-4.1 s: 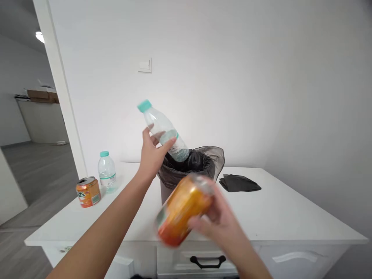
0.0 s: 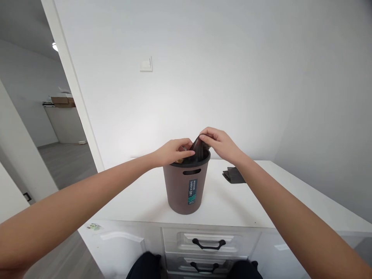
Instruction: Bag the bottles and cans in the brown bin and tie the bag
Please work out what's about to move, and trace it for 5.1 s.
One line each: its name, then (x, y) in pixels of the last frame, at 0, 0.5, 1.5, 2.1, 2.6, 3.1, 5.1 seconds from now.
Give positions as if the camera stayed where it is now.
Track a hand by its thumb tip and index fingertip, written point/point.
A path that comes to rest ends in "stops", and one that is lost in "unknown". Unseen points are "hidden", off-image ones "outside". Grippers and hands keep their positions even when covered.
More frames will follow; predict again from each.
black trash bag of bottles and cans: (196, 151) (202, 146) (197, 152) (196, 150) (194, 145) (192, 139) (181, 144)
left hand: (196, 152)/(190, 156) (186, 155)/(183, 158) (168, 153)/(164, 154) (166, 153)/(165, 150) (160, 137)/(157, 134) (163, 121)/(164, 121) (151, 134)/(144, 134)
right hand: (200, 137)/(201, 143) (230, 112)/(230, 120) (228, 147)/(241, 151) (243, 144)/(249, 147) unknown

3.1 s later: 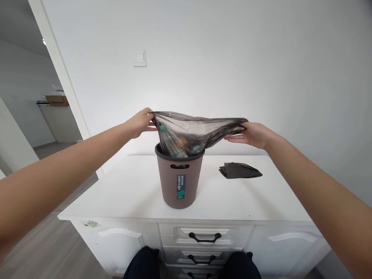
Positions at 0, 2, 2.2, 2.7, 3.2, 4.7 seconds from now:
black trash bag of bottles and cans: (186, 136) (174, 140) (174, 137) (175, 145) stops
left hand: (156, 118)/(156, 117) (143, 131)/(136, 131) (139, 125)/(135, 126) (157, 124)/(147, 122) (183, 140)/(185, 125) (181, 122)/(177, 132)
right hand: (233, 123)/(232, 123) (208, 130)/(221, 133) (222, 122)/(225, 126) (197, 110)/(206, 121) (176, 124)/(166, 121) (179, 124)/(179, 125)

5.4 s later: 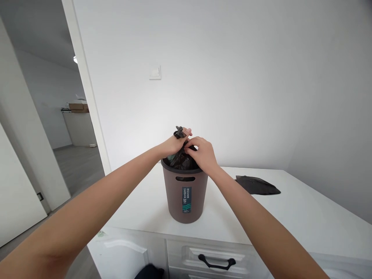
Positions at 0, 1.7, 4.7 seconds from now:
black trash bag of bottles and cans: (182, 160) (187, 161) (347, 210)
left hand: (196, 129)/(192, 138) (177, 150)/(175, 158) (166, 228)/(169, 213)
right hand: (187, 149)/(185, 151) (200, 143)/(204, 147) (246, 185)/(251, 181)

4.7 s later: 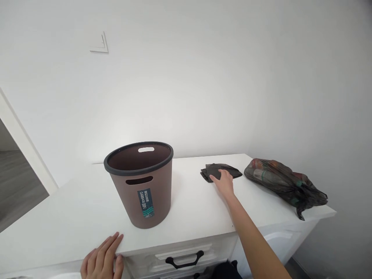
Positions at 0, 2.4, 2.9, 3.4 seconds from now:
spare black trash bag: (221, 172) outside outside outside
left hand: (119, 255)/(122, 234) outside outside outside
right hand: (213, 177)/(217, 172) outside outside outside

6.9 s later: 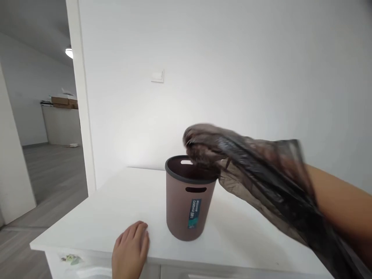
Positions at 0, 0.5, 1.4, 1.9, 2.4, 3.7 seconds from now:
spare black trash bag: hidden hidden (226, 174) (206, 166) (198, 164) (194, 196)
brown plastic bin: (189, 201) (189, 201) (189, 201) (189, 201) (189, 201) (185, 218)

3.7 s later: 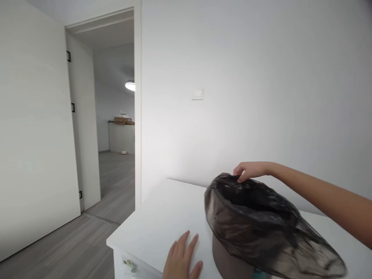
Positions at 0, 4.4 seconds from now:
spare black trash bag: (259, 225) outside
brown plastic bin: (244, 248) outside
left hand: (197, 255)/(197, 232) outside
right hand: (234, 182)/(235, 183) outside

